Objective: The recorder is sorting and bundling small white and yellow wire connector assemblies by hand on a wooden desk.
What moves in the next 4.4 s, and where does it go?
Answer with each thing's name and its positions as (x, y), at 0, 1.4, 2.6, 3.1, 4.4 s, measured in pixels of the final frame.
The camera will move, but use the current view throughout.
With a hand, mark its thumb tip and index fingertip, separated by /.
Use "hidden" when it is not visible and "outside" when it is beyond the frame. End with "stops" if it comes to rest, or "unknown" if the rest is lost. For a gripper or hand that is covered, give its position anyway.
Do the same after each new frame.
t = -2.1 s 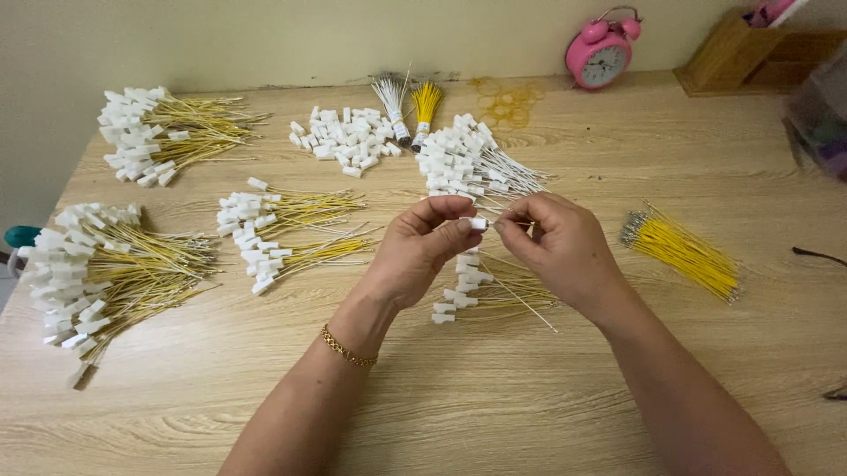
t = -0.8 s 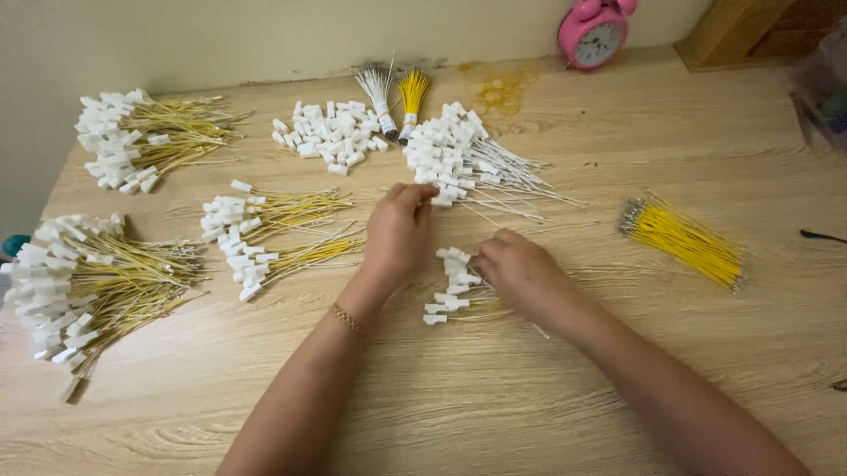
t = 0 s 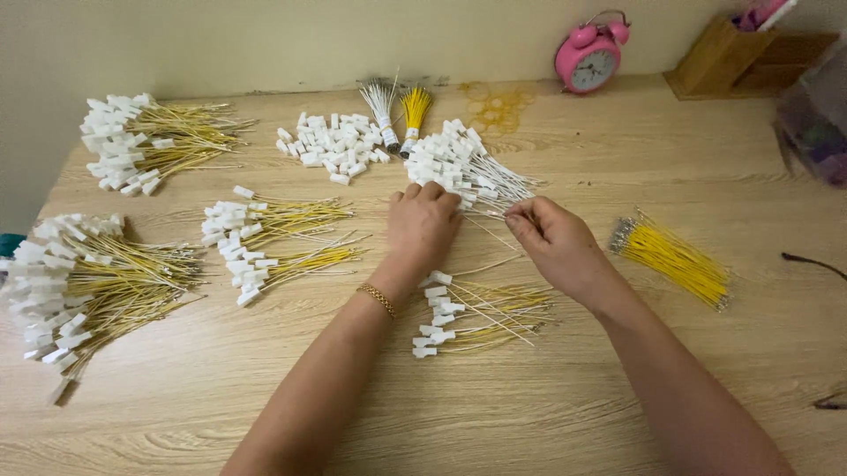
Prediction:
white connector with wires: (443, 212) (469, 230) (442, 258) (439, 261) hidden
white connector with wires: hidden hidden (424, 212) (440, 216) (456, 228)
left hand: (458, 215)/(454, 202) (458, 235)/(461, 222) (455, 256)/(456, 248) (438, 222)/(437, 206) (441, 214)/(455, 222)
right hand: (509, 223)/(510, 222) (487, 232)/(488, 227) (492, 240)/(491, 246) (512, 219)/(513, 218) (480, 237)/(482, 227)

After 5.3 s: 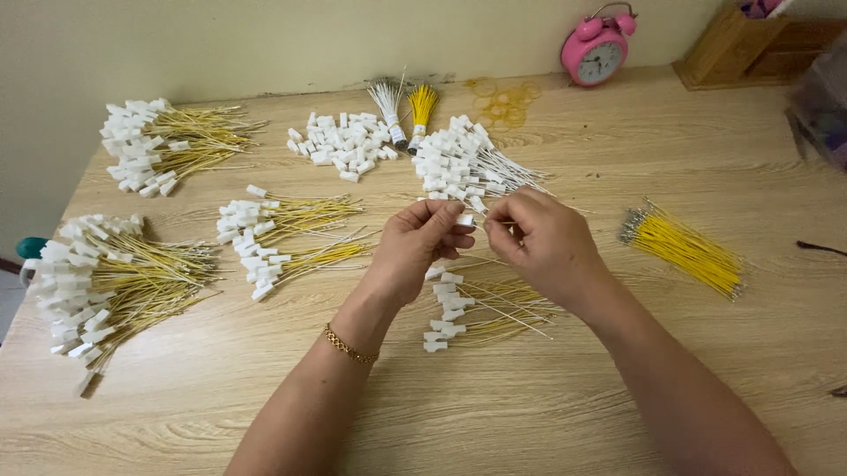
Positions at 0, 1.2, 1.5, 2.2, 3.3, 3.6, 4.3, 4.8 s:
white connector with wires: (466, 219) (469, 250) (469, 250) (469, 250) (469, 250) (469, 250) hidden hidden
white connector with wires: hidden hidden (472, 177) (497, 161) (494, 199) (490, 208) (497, 208) (499, 215)
small bunch of yellow wires: hidden (683, 218) (682, 220) (696, 203) (576, 191) (544, 202) (544, 209) (533, 212)
left hand: (451, 207)/(461, 212) (471, 210)/(473, 202) (473, 193)/(481, 183) (484, 176)/(480, 161) (493, 210)/(498, 181) (482, 215)/(487, 200) (483, 209)/(491, 198) (488, 216)/(496, 206)
right hand: (487, 228)/(493, 224) (679, 214)/(687, 211) (680, 215)/(684, 215) (691, 217)/(697, 211) (549, 206)/(546, 202) (525, 215)/(529, 206) (522, 218)/(528, 209) (518, 219)/(524, 216)

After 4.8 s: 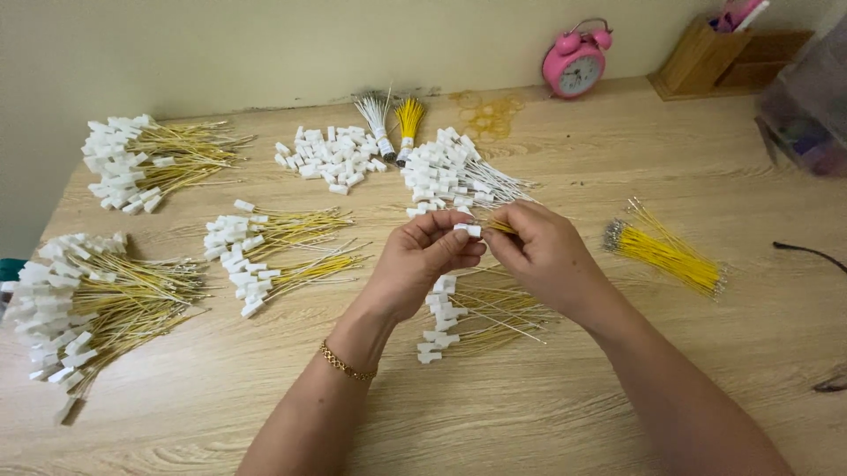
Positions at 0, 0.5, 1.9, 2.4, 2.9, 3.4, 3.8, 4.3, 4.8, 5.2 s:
white connector with wires: (468, 231) (439, 265) (436, 267) (436, 267) (436, 267) (436, 267) (436, 267) (436, 267) hidden hidden
white connector with wires: hidden (417, 212) (450, 229) (453, 233) (460, 237) (449, 252) (446, 255) (446, 255) (446, 255) hidden
white connector with wires: hidden hidden hidden hidden hidden (417, 210) (416, 210) (440, 220) (453, 232) (454, 234)
small bunch of yellow wires: (503, 226) (571, 175) (496, 223) (494, 222) (490, 226) (483, 244) (506, 203) (502, 218) (495, 230) (496, 228)
left hand: (460, 231)/(469, 221) (448, 273)/(456, 255) (443, 232)/(453, 220) (449, 237)/(457, 226) (451, 236)/(458, 231) (424, 224)/(426, 205) (417, 217)/(417, 204) (440, 228)/(444, 218) (449, 234)/(453, 227) (450, 238)/(456, 234)
right hand: (489, 234)/(495, 230) (560, 188)/(545, 180) (481, 235)/(480, 233) (477, 232)/(478, 236) (481, 240)/(487, 235) (469, 254)/(485, 267) (497, 221)/(491, 226) (480, 229)/(474, 222) (473, 240)/(473, 239) (475, 235)/(469, 234)

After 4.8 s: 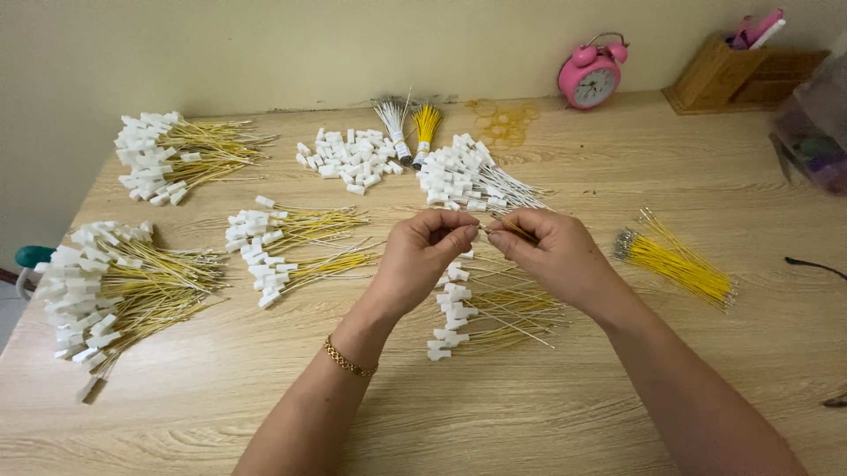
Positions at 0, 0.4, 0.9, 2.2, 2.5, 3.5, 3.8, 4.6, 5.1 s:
white connector with wires: (474, 229) (475, 230) (476, 235) (473, 246) (462, 251) (462, 251) (462, 251) hidden hidden
white connector with wires: hidden hidden hidden hidden hidden (450, 191) (459, 193) (475, 225) (475, 228)
small bunch of yellow wires: (516, 229) (517, 226) (527, 230) (510, 242) (507, 252) (546, 202) (540, 202) (517, 223) (516, 223)
left hand: (470, 230)/(474, 224) (471, 234)/(477, 231) (460, 229)/(475, 222) (463, 230)/(470, 225) (441, 192)/(442, 181) (457, 192)/(455, 187) (465, 200)/(464, 189) (459, 223)/(474, 215) (462, 224)/(476, 216)
right hand: (494, 238)/(493, 237) (496, 232)/(490, 231) (503, 240)/(508, 236) (492, 245)/(501, 249) (488, 258)/(490, 264) (527, 208)/(527, 204) (520, 210)/(519, 207) (500, 231)/(502, 224) (498, 231)/(495, 224)

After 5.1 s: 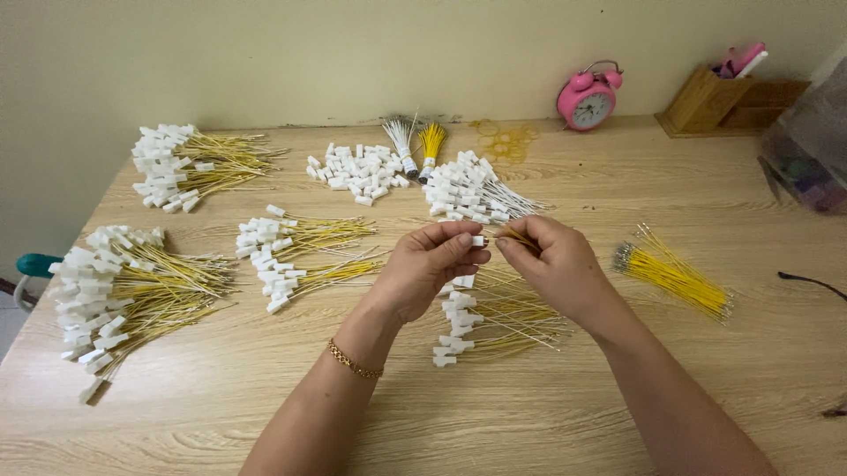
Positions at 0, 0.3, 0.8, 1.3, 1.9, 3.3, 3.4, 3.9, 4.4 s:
white connector with wires: (476, 241) (480, 246) (465, 264) (468, 256) (468, 256) hidden hidden hidden hidden
white connector with wires: hidden hidden hidden (489, 192) (496, 184) (479, 219) (478, 218) (481, 221) (483, 229)
small bunch of yellow wires: (516, 237) (511, 239) (595, 195) (595, 166) (559, 183) (527, 213) (526, 214) (519, 219) (510, 226)
left hand: (465, 237)/(478, 229) (469, 241)/(482, 234) (471, 263)/(474, 256) (497, 200)/(506, 187) (497, 184)/(504, 178) (463, 202)/(481, 210) (461, 201)/(479, 209) (467, 206)/(481, 211) (473, 215)/(484, 219)
right hand: (499, 244)/(497, 237) (496, 246)/(498, 245) (596, 185)/(580, 180) (580, 168)/(580, 167) (548, 186)/(546, 185) (511, 217)/(512, 227) (509, 217)/(512, 229) (507, 221)/(511, 226) (498, 224)/(504, 235)

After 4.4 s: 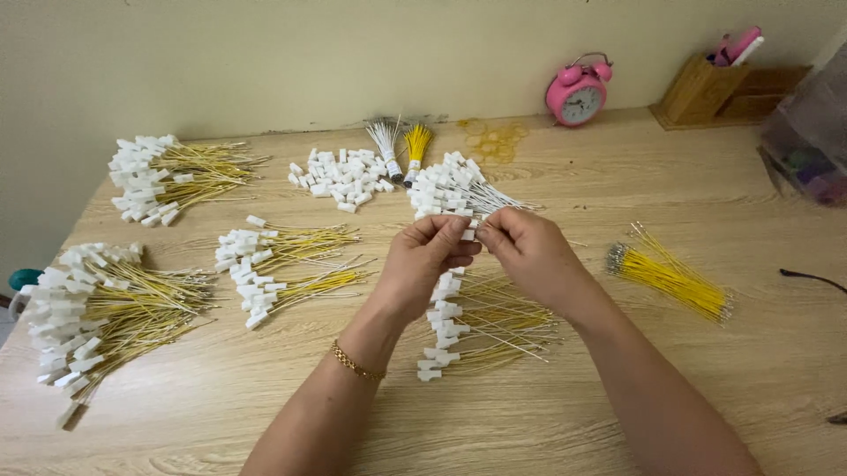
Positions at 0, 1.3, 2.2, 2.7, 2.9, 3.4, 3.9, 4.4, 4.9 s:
white connector with wires: (468, 234) (451, 263) (451, 263) (451, 263) (451, 263) hidden hidden hidden hidden
white connector with wires: hidden (486, 203) (464, 222) (468, 221) (469, 222) (466, 276) hidden hidden hidden
small bunch of yellow wires: (492, 231) (536, 197) (497, 223) (497, 222) (492, 225) hidden hidden hidden hidden
bunch of white connectors with yellow and white wires: (475, 325) (475, 325) (475, 325) (475, 325) (475, 325) (475, 325) (480, 310) (458, 322) (319, 253)
left hand: (456, 222)/(467, 225) (494, 209)/(491, 197) (456, 224)/(459, 214) (461, 224)/(465, 212) (461, 225)/(465, 213) (471, 279)/(473, 274) (489, 368)/(488, 269) (461, 314)/(458, 303) (316, 246)/(322, 234)
right hand: (480, 230)/(487, 241) (528, 198)/(531, 194) (492, 225)/(505, 221) (489, 224)/(498, 224) (488, 223)/(494, 223) (608, 193)/(609, 189) (545, 273)/(546, 265) (542, 270)/(543, 259) (698, 259)/(699, 257)

